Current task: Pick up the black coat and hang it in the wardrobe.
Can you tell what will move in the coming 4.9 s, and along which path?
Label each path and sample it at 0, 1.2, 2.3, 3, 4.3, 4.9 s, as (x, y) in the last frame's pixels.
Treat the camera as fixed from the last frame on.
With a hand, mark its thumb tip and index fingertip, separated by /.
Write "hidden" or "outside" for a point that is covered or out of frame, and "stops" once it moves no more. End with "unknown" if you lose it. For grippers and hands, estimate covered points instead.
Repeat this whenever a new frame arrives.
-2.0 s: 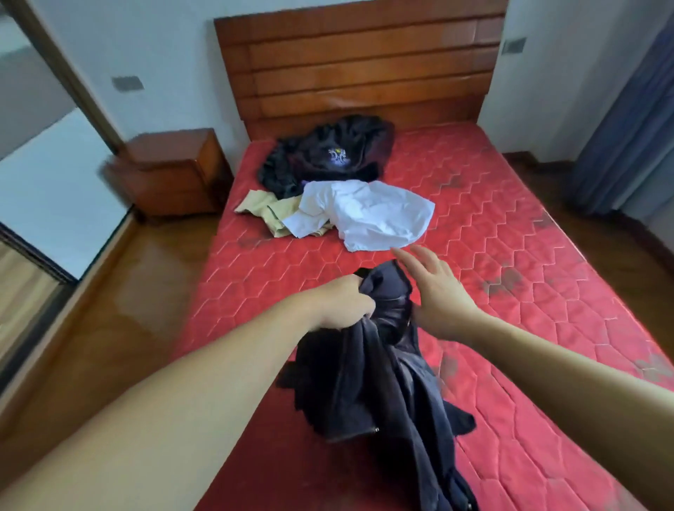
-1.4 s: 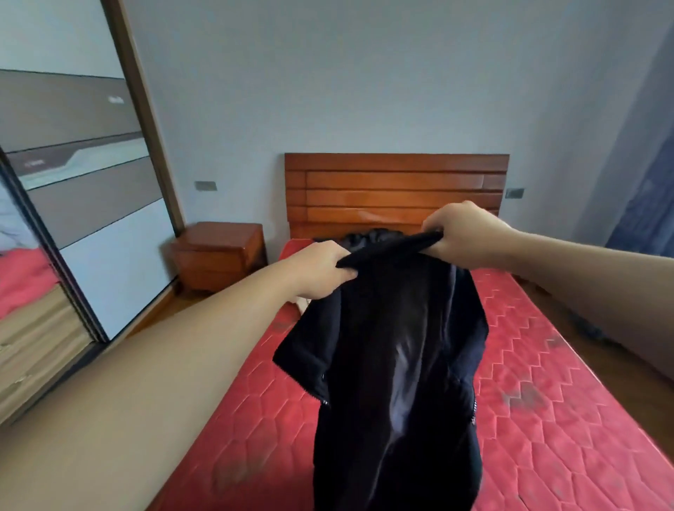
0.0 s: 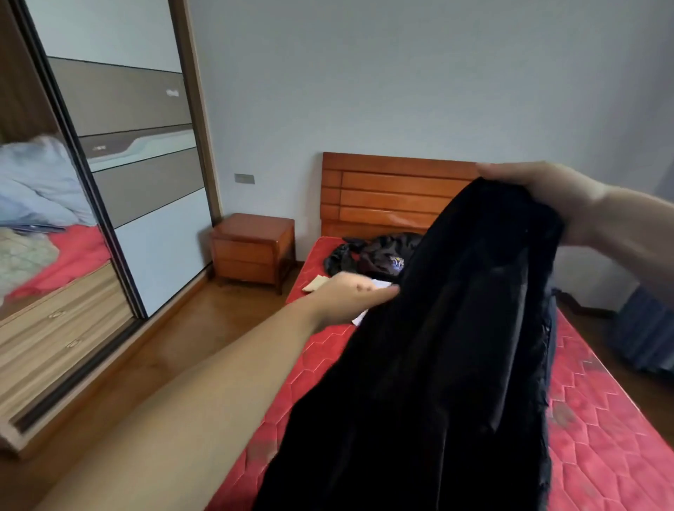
black coat: (442, 369) (522, 364) outside outside outside outside
left hand: (399, 284)/(382, 304) (537, 189)/(551, 170) outside outside outside outside
right hand: (478, 175)/(473, 210) (555, 273)/(565, 257) outside/(4, 203) outside outside outside

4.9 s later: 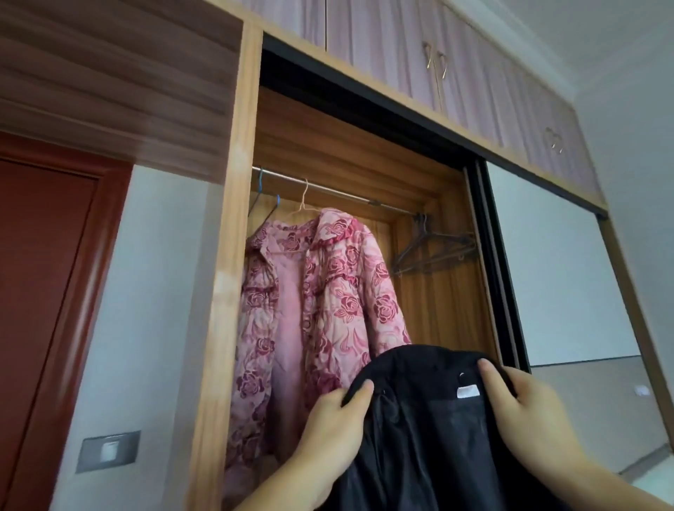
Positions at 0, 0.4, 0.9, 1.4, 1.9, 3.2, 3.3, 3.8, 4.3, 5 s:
black coat: (432, 437) (476, 372) (459, 341) (421, 321) (412, 307) (399, 302) (398, 303) (404, 325) (431, 365) (581, 502)
blue wire hanger: hidden hidden hidden hidden hidden (393, 249) (390, 250) (411, 265) (442, 287) outside
left hand: (370, 380)/(379, 403) (496, 399)/(477, 369) (445, 339)/(442, 346) (412, 294)/(411, 301) (404, 286)/(404, 292) (388, 291)/(388, 299) (387, 292)/(387, 298) (400, 298)/(398, 304) (425, 325)/(423, 334) (573, 409)/(570, 407)
right hand: (482, 361)/(468, 395) (478, 323)/(474, 349) (460, 288)/(462, 304) (441, 264)/(445, 265) (443, 243)/(444, 229) (414, 246)/(412, 230) (410, 250)/(409, 233) unknown

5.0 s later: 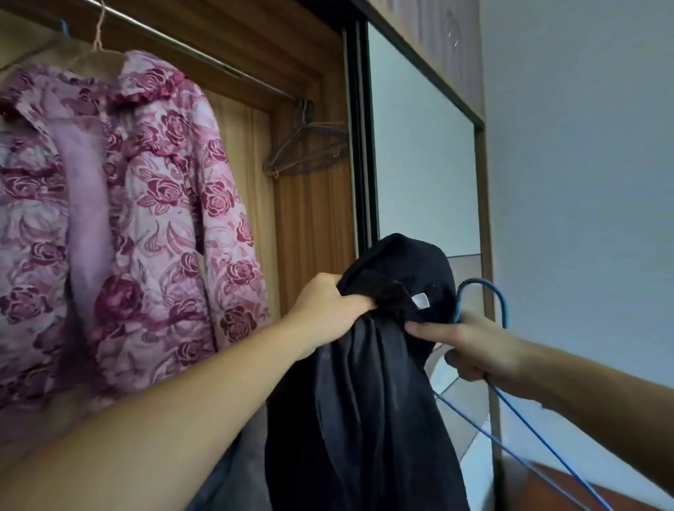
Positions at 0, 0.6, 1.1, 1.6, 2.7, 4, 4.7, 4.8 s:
black coat: (369, 390) outside hidden hidden hidden hidden hidden hidden
blue wire hanger: (495, 395) outside hidden hidden hidden hidden hidden outside
left hand: (382, 298)/(380, 296) outside outside outside unknown
right hand: (404, 331)/(418, 340) outside unknown

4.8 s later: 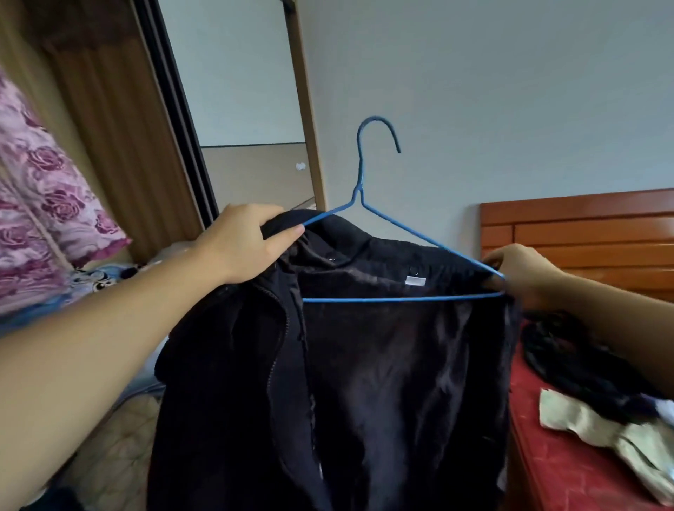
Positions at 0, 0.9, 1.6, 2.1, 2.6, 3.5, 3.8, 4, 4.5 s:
black coat: (337, 374) (363, 342) (324, 346) (354, 359) (414, 362) (446, 373) (446, 367) (448, 368) (468, 357)
blue wire hanger: (366, 248) (373, 228) (339, 237) (356, 258) (404, 270) (435, 289) (434, 270) (425, 271) (427, 236)
left hand: (301, 226)/(291, 239) (319, 209)/(303, 223) (284, 221)/(270, 225) (274, 260)/(272, 247) (315, 247)/(311, 270) (377, 226)/(364, 240) (353, 256)/(353, 246) (334, 243)/(360, 241) (409, 189)/(402, 202)
right hand: (483, 284)/(485, 283) (428, 246)/(417, 191) (310, 203)/(339, 221) (322, 209)/(354, 236) (371, 220)/(392, 254) (404, 237)/(418, 258) (402, 217)/(413, 236) (394, 219)/(403, 230) (487, 177)/(492, 182)

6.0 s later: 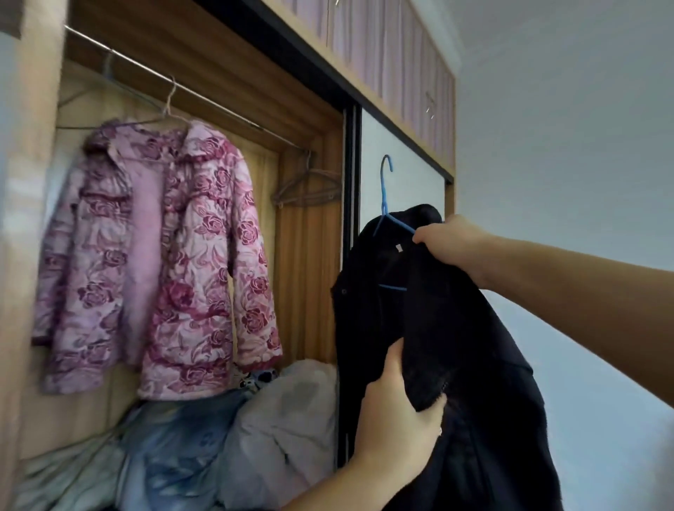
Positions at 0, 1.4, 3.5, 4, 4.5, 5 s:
black coat: (442, 369) (311, 237) (282, 217) (281, 212) (280, 201) (285, 220)
blue wire hanger: (386, 242) (297, 181) hidden hidden (265, 155) (266, 172)
left hand: (449, 395)/(423, 334) (299, 243)/(300, 216) (268, 216)/(277, 200) (268, 202)/(274, 193) (271, 193)/(276, 183) (283, 211)/(279, 199)
right hand: (419, 239)/(422, 245) (310, 180)/(308, 181) unknown

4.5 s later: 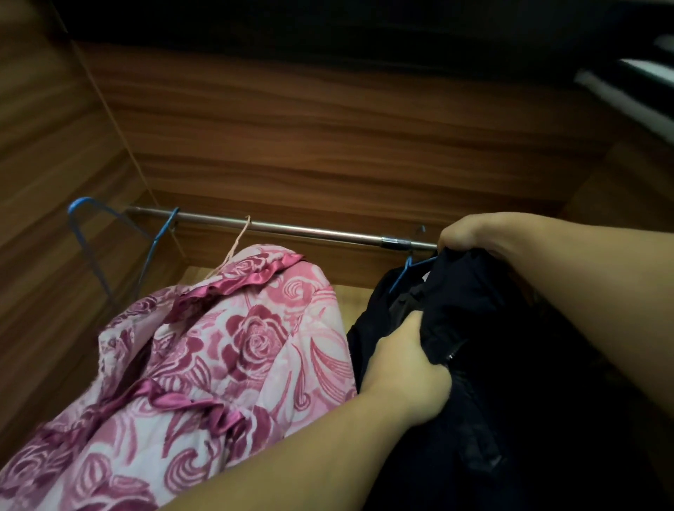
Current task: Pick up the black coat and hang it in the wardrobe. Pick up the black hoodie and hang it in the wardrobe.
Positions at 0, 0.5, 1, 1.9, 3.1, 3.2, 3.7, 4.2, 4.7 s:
black coat: (479, 390) (523, 482) outside hidden hidden hidden hidden hidden hidden
blue wire hanger: (409, 276) (412, 305) (408, 275) hidden hidden hidden hidden hidden hidden
left hand: (442, 365)/(450, 332) (499, 433)/(464, 378) outside/(412, 377) unknown
right hand: (449, 256)/(454, 270) (437, 257)/(473, 267) (407, 260)/(445, 249) unknown

